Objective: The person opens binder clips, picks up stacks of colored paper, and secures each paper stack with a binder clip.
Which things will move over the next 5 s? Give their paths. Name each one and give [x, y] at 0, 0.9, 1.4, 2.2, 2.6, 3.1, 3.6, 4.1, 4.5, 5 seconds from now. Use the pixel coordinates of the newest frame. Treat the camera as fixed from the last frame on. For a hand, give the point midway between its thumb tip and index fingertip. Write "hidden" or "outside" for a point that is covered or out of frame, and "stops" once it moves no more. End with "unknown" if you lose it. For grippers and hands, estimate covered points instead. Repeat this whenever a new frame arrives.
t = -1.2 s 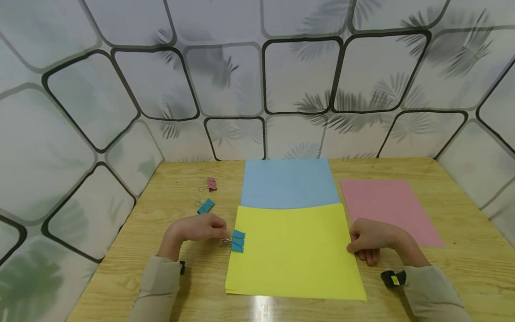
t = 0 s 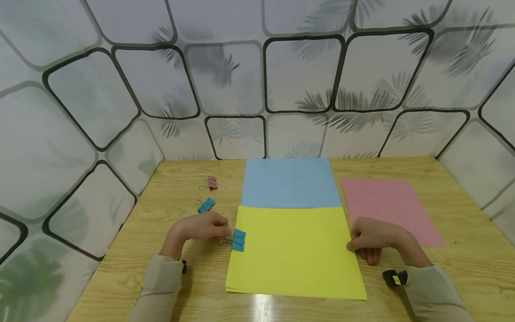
left hand: [224, 233] [227, 229] [225, 227] [234, 214] [232, 216] [232, 217] [225, 216] [199, 202] [198, 195] [199, 199]
right hand: [354, 251] [355, 250] [342, 234] [308, 193] [302, 187] [301, 187] unknown

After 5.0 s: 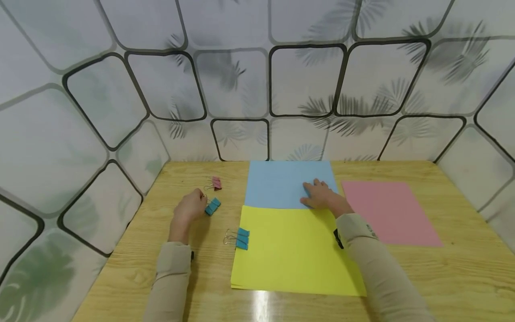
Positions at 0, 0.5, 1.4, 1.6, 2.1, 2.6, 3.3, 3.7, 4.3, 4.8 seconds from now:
teal binder clip: [212, 207] [210, 210] [208, 187] [204, 183] [204, 182] [210, 183] [204, 183] [199, 180] [205, 178] [207, 178]
left hand: [205, 198] [203, 202] [199, 184] [202, 183] stops

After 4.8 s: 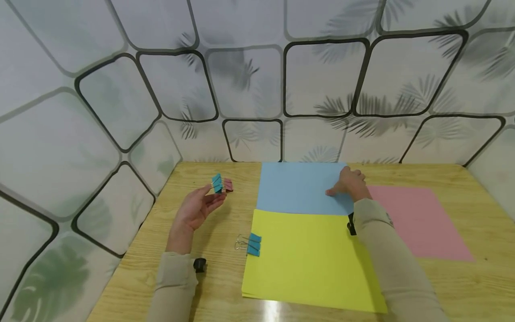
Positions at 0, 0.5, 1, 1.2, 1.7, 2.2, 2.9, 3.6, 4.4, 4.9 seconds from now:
light blue paper stack: [305, 188] [303, 186] [304, 186] [304, 187] [307, 186] [307, 185] [307, 185] [305, 186] [304, 183] [304, 176]
right hand: [337, 180] [337, 182] [338, 182] [340, 180] [346, 182] [345, 181] [344, 177] [342, 180] [341, 174] [341, 168]

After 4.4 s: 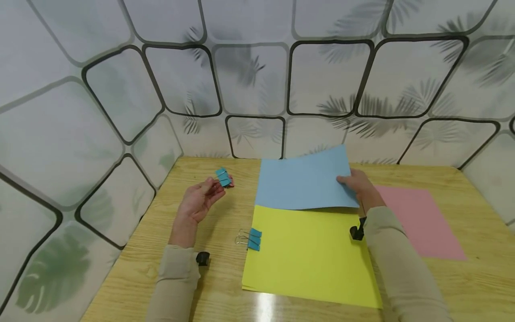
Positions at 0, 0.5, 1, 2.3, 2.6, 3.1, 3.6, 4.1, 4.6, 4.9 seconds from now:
teal binder clip: [223, 177] [226, 180] [228, 182] [232, 181] [233, 182] [236, 183] [237, 182] [239, 184] stops
light blue paper stack: [305, 181] [305, 174] [307, 171] [315, 186] [312, 187] [307, 188] [308, 190] [305, 190] [301, 191] [300, 191]
left hand: [215, 179] [218, 180] [219, 181] [224, 177] [224, 178] [228, 178] [229, 177] [231, 179] stops
right hand: [341, 173] [342, 167] [347, 169] [360, 181] [355, 182] [353, 184] [353, 183] [350, 184] stops

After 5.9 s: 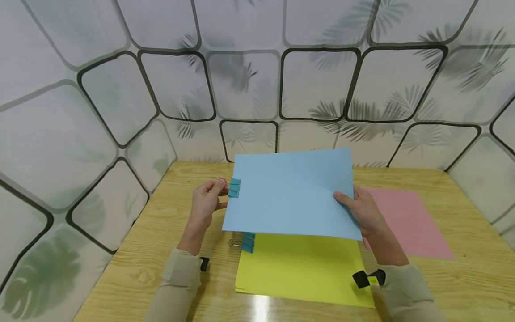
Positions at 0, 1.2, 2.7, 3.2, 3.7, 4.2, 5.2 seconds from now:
teal binder clip: [234, 188] [241, 185] [256, 171] [256, 173] [258, 174] [259, 177] [259, 180]
light blue paper stack: [292, 192] [298, 192] [307, 178] [304, 180] [304, 181] [302, 184] [300, 188]
left hand: [226, 184] [228, 179] [245, 168] [246, 169] [248, 170] [249, 172] [250, 174]
right hand: [336, 186] [342, 187] [349, 174] [344, 175] [344, 177] [341, 178] [337, 182]

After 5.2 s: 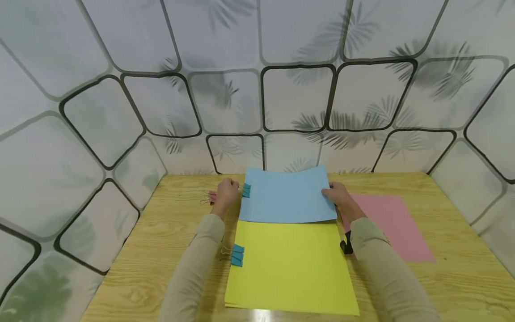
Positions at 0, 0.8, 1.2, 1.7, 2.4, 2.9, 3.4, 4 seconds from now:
left hand: [238, 185] [235, 187] [237, 187] [236, 188] [235, 190] [238, 199] [237, 202] [236, 204]
right hand: [323, 188] [325, 189] [328, 191] [330, 191] [329, 193] [327, 200] [325, 204] [331, 206]

